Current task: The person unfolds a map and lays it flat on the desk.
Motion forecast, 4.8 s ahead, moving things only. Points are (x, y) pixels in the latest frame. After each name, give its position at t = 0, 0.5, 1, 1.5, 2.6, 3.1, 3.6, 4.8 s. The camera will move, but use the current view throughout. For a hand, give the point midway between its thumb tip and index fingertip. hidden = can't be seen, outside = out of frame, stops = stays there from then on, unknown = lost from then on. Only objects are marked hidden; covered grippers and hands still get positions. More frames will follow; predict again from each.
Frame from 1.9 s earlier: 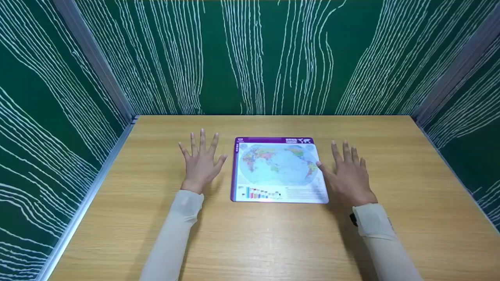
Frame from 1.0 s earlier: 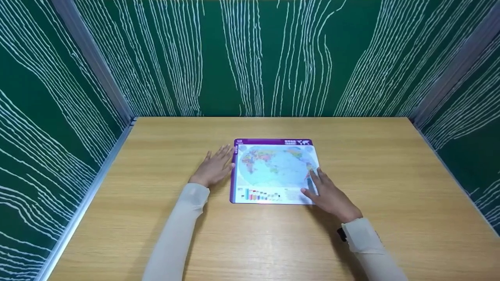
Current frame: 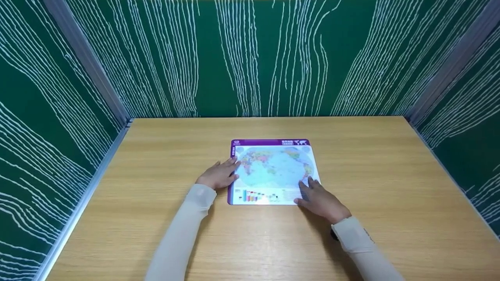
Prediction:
left hand: (251, 167) (250, 168) (249, 172) (249, 176) (250, 182) (251, 181) (248, 177) (247, 159)
right hand: (308, 189) (308, 188) (309, 185) (310, 182) (311, 176) (310, 173) (310, 173) (281, 191)

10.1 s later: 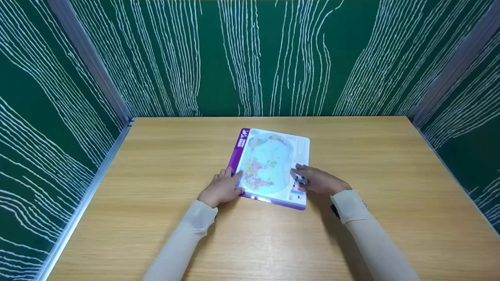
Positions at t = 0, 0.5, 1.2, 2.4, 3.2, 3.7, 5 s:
left hand: (254, 178) (248, 164) (248, 166) (249, 172) (251, 176) (252, 176) (247, 171)
right hand: (302, 171) (304, 174) (296, 189) (300, 188) (303, 183) (303, 182) (268, 176)

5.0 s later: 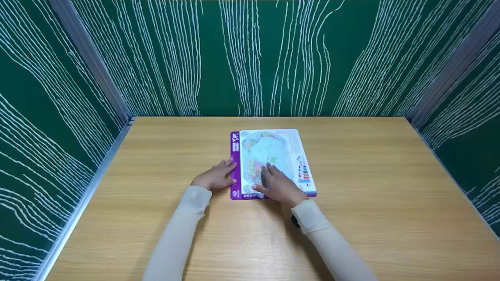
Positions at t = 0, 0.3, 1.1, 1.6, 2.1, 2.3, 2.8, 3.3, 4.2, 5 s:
right hand: (268, 175) (259, 176) (254, 179) unknown

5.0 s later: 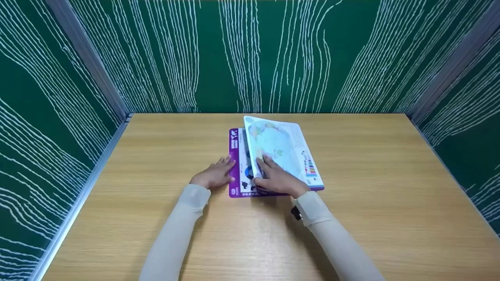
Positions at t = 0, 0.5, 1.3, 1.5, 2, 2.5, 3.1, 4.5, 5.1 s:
folding world map with purple border: (273, 158) (276, 157) (278, 154) stops
left hand: (246, 167) (246, 167) (239, 166) (237, 166) (234, 166) (229, 166) (221, 166) (200, 163) (185, 162)
right hand: (264, 167) (274, 164) (288, 161) unknown

